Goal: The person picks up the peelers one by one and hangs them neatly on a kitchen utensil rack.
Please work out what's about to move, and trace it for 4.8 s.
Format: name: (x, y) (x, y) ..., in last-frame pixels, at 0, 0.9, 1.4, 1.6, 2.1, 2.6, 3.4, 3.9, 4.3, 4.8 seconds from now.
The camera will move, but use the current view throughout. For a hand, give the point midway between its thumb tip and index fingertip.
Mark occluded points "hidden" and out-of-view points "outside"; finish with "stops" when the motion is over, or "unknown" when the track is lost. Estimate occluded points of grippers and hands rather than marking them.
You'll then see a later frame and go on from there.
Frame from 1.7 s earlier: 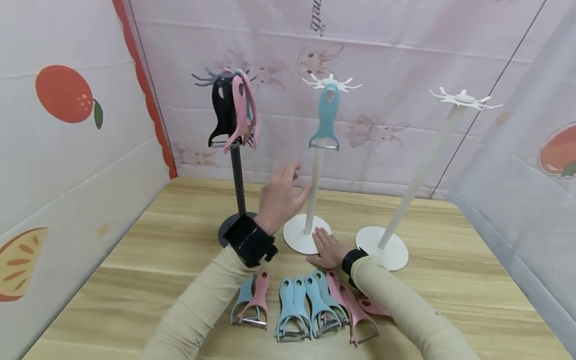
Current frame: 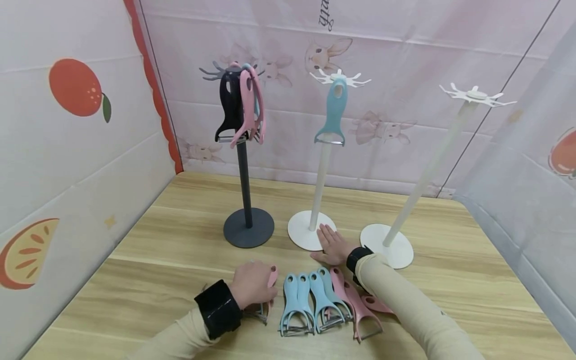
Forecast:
pink peeler: (271, 289) (303, 187) (310, 114) (312, 105) (321, 102) (318, 106) stops
left hand: (264, 287) (299, 195) (309, 129) (312, 118) (319, 116) (314, 125) (290, 194) (276, 246) (256, 277) (252, 282)

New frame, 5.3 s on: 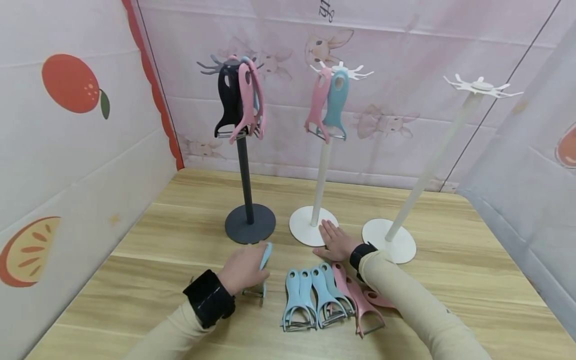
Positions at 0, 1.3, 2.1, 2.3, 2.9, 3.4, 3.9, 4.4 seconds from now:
light blue peeler: (265, 266) (304, 97) (316, 92) stops
left hand: (262, 256) (299, 98) (308, 92) (308, 96) (297, 149) (291, 222) (293, 279) (286, 286)

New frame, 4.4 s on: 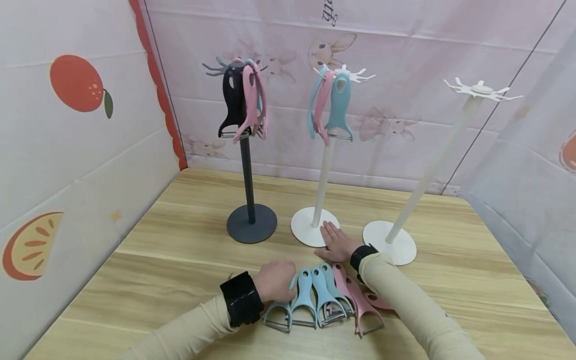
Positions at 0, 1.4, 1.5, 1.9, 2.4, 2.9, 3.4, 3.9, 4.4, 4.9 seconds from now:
light blue peeler: (284, 301) (299, 120) (298, 108) (302, 90) (313, 88) (315, 90) (314, 100) (311, 110) stops
left hand: (286, 286) (295, 122) (296, 111) (298, 90) (309, 82) (312, 84) (315, 95) (305, 114) (295, 167) (301, 234)

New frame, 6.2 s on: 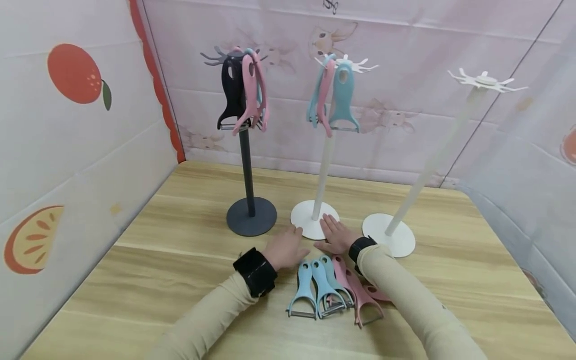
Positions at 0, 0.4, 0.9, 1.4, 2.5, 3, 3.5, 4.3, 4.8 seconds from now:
pink peeler: (378, 294) (378, 294) (378, 294) (390, 295) (378, 231) (375, 150) (370, 95) (358, 98) (357, 100)
left hand: (301, 241) (308, 225) (309, 228) stops
right hand: (315, 231) (315, 230) (349, 236) (376, 289) (371, 232) (368, 148) (363, 92) (350, 97) (361, 132)

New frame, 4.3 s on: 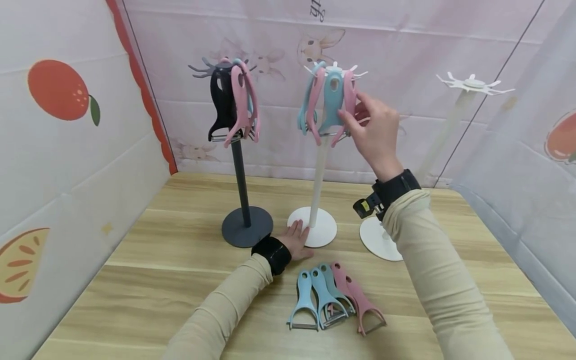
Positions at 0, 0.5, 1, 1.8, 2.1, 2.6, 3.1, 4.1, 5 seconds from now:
light blue peeler: (304, 300) (304, 300) (304, 300) (304, 300) (304, 300) (304, 300) (303, 299) (295, 302) (367, 217)
right hand: (341, 103) (354, 138) (370, 179) (392, 235) (383, 240) stops

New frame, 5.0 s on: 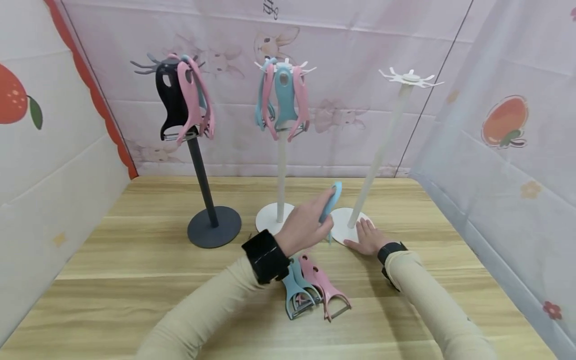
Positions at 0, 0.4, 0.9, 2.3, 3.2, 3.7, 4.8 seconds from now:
light blue peeler: (329, 208) (363, 173) (398, 135) (417, 110) (415, 115) stops
light blue peeler: (292, 289) (292, 289) (292, 289) (292, 289) (292, 289) (290, 294) (278, 289)
left hand: (328, 202) (363, 169) (390, 136) (402, 124) (323, 222) (294, 263) (281, 270)

